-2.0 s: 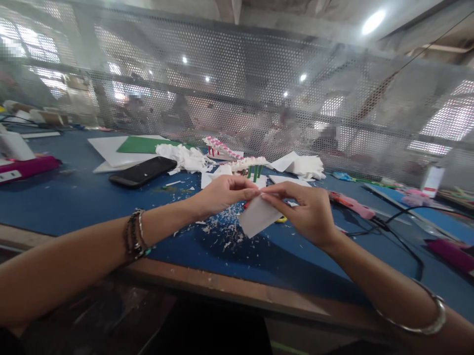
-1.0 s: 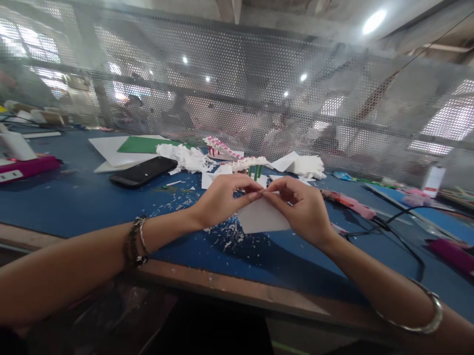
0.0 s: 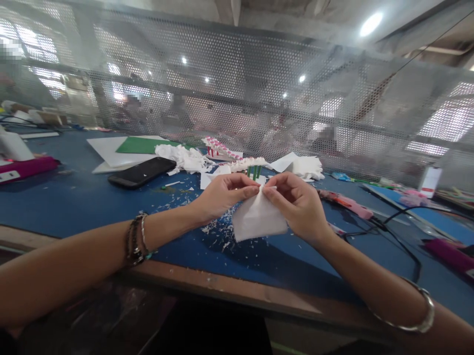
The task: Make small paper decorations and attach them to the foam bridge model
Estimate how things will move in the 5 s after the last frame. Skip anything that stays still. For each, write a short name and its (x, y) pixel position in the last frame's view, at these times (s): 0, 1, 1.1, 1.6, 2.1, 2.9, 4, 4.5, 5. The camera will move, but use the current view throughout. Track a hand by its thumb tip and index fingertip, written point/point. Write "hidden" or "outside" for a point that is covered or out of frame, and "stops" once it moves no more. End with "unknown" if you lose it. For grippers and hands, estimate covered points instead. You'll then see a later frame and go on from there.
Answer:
white tissue paper piece: (259, 215) (256, 220) (255, 224) (255, 217) (258, 217) (264, 218) (262, 221) stops
left hand: (258, 190)/(256, 192) (258, 190)/(253, 191) (257, 191)/(255, 192) (256, 190)/(254, 191) (255, 190)/(257, 194) (257, 193)/(256, 194) (258, 201)/(258, 203) (256, 197)/(260, 200) (260, 196)/(265, 195)
right hand: (264, 190)/(268, 191) (263, 199)/(254, 198) (262, 200)/(254, 199) (260, 199)/(254, 195) (261, 201)/(253, 191) (265, 192)/(260, 193) (261, 200)/(261, 201) (259, 196)/(268, 203) (262, 192)/(269, 198)

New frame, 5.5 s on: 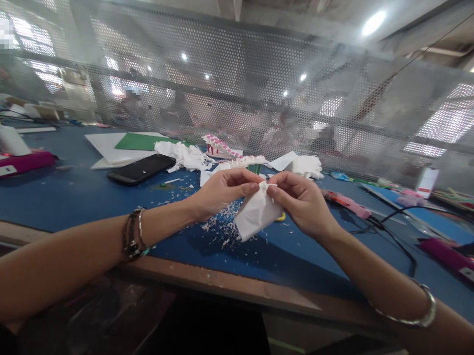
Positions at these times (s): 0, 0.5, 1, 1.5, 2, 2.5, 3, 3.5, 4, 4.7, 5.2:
left hand: (262, 189)/(261, 187) (260, 190)/(260, 188) (261, 194)/(267, 191) (261, 195)/(263, 194) (259, 191)/(257, 193) (259, 194)/(257, 200) (258, 189)/(255, 197) (257, 191)/(257, 200) (259, 192)/(257, 199) (258, 197)/(259, 200) (262, 200)/(264, 201)
right hand: (268, 188)/(271, 191) (268, 192)/(269, 195) (267, 192)/(269, 197) (271, 185)/(272, 188) (262, 195)/(260, 192) (258, 197)/(255, 193) (258, 198)/(251, 190) (264, 193)/(258, 196) (259, 197)/(256, 194) (261, 196)/(265, 199) (261, 194)/(269, 200)

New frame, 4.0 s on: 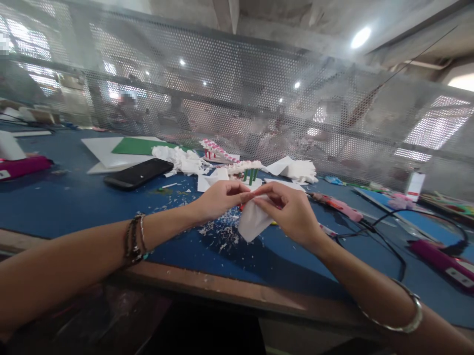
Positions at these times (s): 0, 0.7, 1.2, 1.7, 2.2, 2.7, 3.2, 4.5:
left hand: (255, 196)/(253, 203) (254, 201)/(256, 204) (258, 204)/(260, 205) (253, 199)/(258, 199) (255, 196)/(255, 195) (257, 199)/(262, 196) (256, 196)/(260, 194) (253, 198)/(253, 201)
right hand: (256, 202)/(252, 198) (257, 200)/(261, 203) (257, 198)/(264, 204) (260, 195)/(264, 199) (260, 198)/(262, 199) (260, 198)/(259, 200) (259, 198)/(263, 200) (260, 204)/(252, 204)

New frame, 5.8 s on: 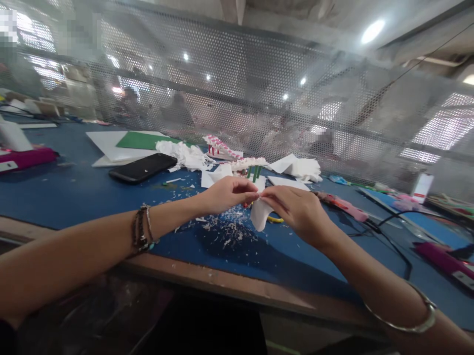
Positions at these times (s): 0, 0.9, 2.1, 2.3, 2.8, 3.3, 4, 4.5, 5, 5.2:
white tissue paper piece: (260, 213) (263, 213) (260, 209) (263, 208) (260, 210) (257, 202) (257, 212) (254, 211) (257, 215) (256, 216)
left hand: (258, 198)/(258, 202) (265, 200)/(266, 201) (257, 195)/(262, 195) (263, 199)/(267, 194) (266, 201)/(265, 201) (260, 189)/(257, 189) (260, 195)/(264, 194) stops
right hand: (265, 199)/(262, 201) (263, 196)/(267, 199) (265, 196)/(269, 201) (267, 194)/(271, 200) (272, 189)/(274, 193) (261, 204)/(260, 192) (264, 197)/(262, 197) (263, 201)/(257, 196) (264, 196)/(261, 199) (262, 197)/(260, 196)

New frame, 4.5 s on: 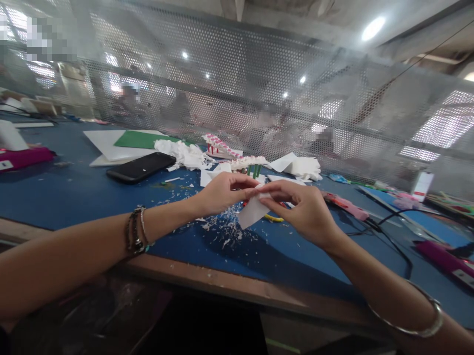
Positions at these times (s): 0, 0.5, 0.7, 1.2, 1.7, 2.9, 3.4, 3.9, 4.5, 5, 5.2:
left hand: (260, 193)/(263, 193) (260, 197)/(264, 197) (258, 195)/(263, 196) (259, 199)/(264, 201) (265, 203)/(268, 199) (260, 190)/(265, 191) (264, 196)/(271, 192) (265, 195)/(268, 192) (263, 193)/(266, 195) stops
right hand: (262, 201)/(257, 195) (264, 196)/(261, 199) (261, 196)/(259, 196) (263, 198)/(261, 200) (262, 194)/(267, 198) (268, 194)/(271, 196) (267, 196)/(267, 197) (272, 190)/(274, 195) (264, 200)/(263, 192) (264, 201)/(260, 196) (266, 202)/(261, 196)

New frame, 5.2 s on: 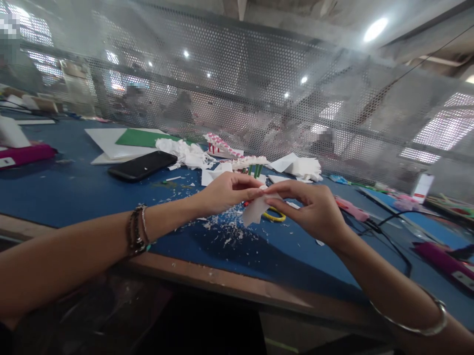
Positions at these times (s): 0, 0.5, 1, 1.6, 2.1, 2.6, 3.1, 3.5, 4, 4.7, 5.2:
white tissue paper piece: (255, 209) (255, 211) (256, 207) (259, 200) (257, 200) (256, 194) (255, 193) (253, 203) (257, 203) (261, 199) (258, 197)
left hand: (263, 195)/(267, 197) (263, 196)/(265, 198) (263, 194)/(268, 195) (264, 193)/(274, 188) (259, 197)/(274, 194) (262, 193)/(261, 186) (260, 196)/(261, 188) (262, 191)/(266, 189) (267, 195)/(263, 193) (265, 191)/(268, 188) (264, 188)/(273, 184)
right hand: (268, 202)/(263, 196) (267, 200)/(262, 199) (266, 196)/(268, 197) (270, 192)/(273, 194) (269, 189)/(273, 193) (254, 206)/(260, 196) (257, 198)/(253, 196) (267, 193)/(260, 196) (269, 194)/(263, 197) (270, 186)/(273, 191) (268, 189)/(273, 190)

